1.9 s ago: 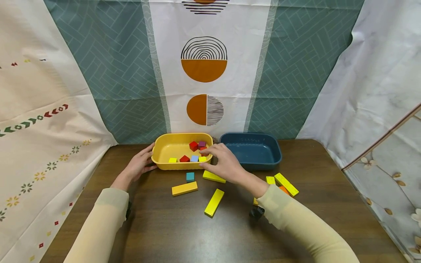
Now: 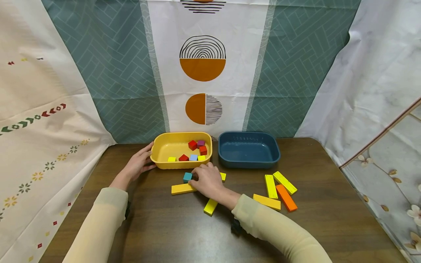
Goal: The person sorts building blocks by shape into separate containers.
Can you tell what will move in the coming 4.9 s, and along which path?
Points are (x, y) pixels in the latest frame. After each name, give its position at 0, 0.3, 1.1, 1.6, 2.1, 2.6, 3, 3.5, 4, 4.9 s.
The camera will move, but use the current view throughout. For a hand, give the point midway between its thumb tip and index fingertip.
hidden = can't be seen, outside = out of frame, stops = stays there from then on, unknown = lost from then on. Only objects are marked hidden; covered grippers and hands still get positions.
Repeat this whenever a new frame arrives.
teal cube: (187, 178) (188, 177) (191, 171) (194, 160) (197, 150) (200, 142) (200, 138) (198, 136) (196, 137) (194, 152)
right hand: (188, 179) (189, 178) (192, 172) (196, 161) (200, 152) (201, 143) (201, 138) (199, 136) (197, 138) (195, 139)

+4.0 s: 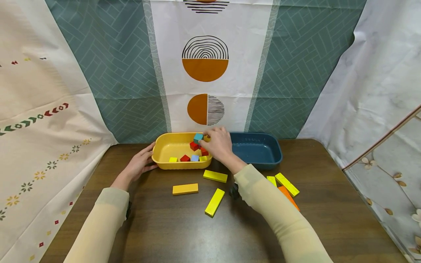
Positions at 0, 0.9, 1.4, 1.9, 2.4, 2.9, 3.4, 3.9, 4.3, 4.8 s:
teal cube: (198, 138) (195, 153) stops
right hand: (199, 139) (197, 140) (197, 138) (199, 134) (209, 133) (228, 129) (252, 127) (273, 127) (282, 131) (281, 139)

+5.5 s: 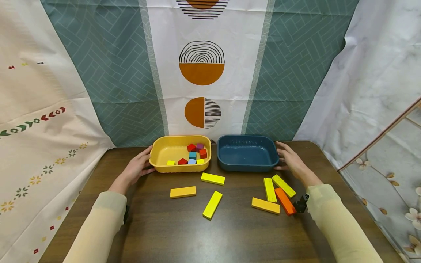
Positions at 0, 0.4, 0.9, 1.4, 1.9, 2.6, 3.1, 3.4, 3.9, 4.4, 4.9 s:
left hand: (149, 150) (149, 150) (149, 150) (136, 144) (140, 141) (179, 165) (202, 201) (208, 216) (207, 218) (205, 215) (201, 212)

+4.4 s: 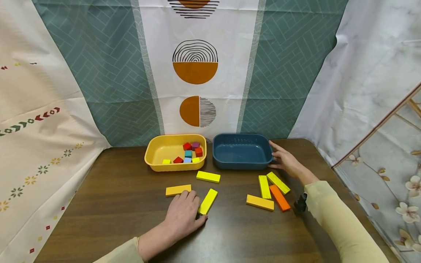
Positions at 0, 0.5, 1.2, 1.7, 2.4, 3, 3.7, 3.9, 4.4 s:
long yellow block: (208, 202) (208, 203) (209, 201) (211, 187) (214, 161) (219, 150) (227, 148) (229, 148) (228, 158)
left hand: (200, 213) (196, 210) (196, 205) (198, 191) (202, 166) (207, 152) (216, 150) (219, 150) (222, 145)

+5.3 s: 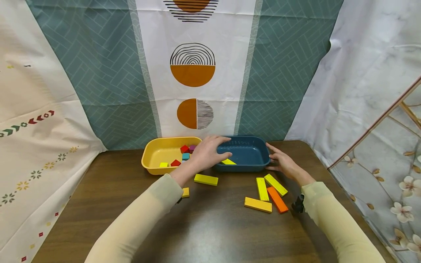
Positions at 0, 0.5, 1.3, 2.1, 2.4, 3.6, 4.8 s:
left hand: (229, 148) (234, 159) (241, 182) (243, 197) (245, 199) (248, 203) (247, 203)

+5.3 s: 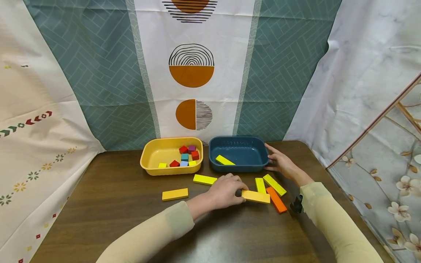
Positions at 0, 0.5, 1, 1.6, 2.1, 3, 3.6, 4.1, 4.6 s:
long light-orange block: (256, 197) (250, 186) (242, 167) (235, 155) (230, 148) (229, 148) (229, 149) (229, 158) (229, 158)
left hand: (245, 196) (239, 187) (232, 170) (224, 159) (220, 152) (220, 152) (220, 152) (221, 150) (222, 148)

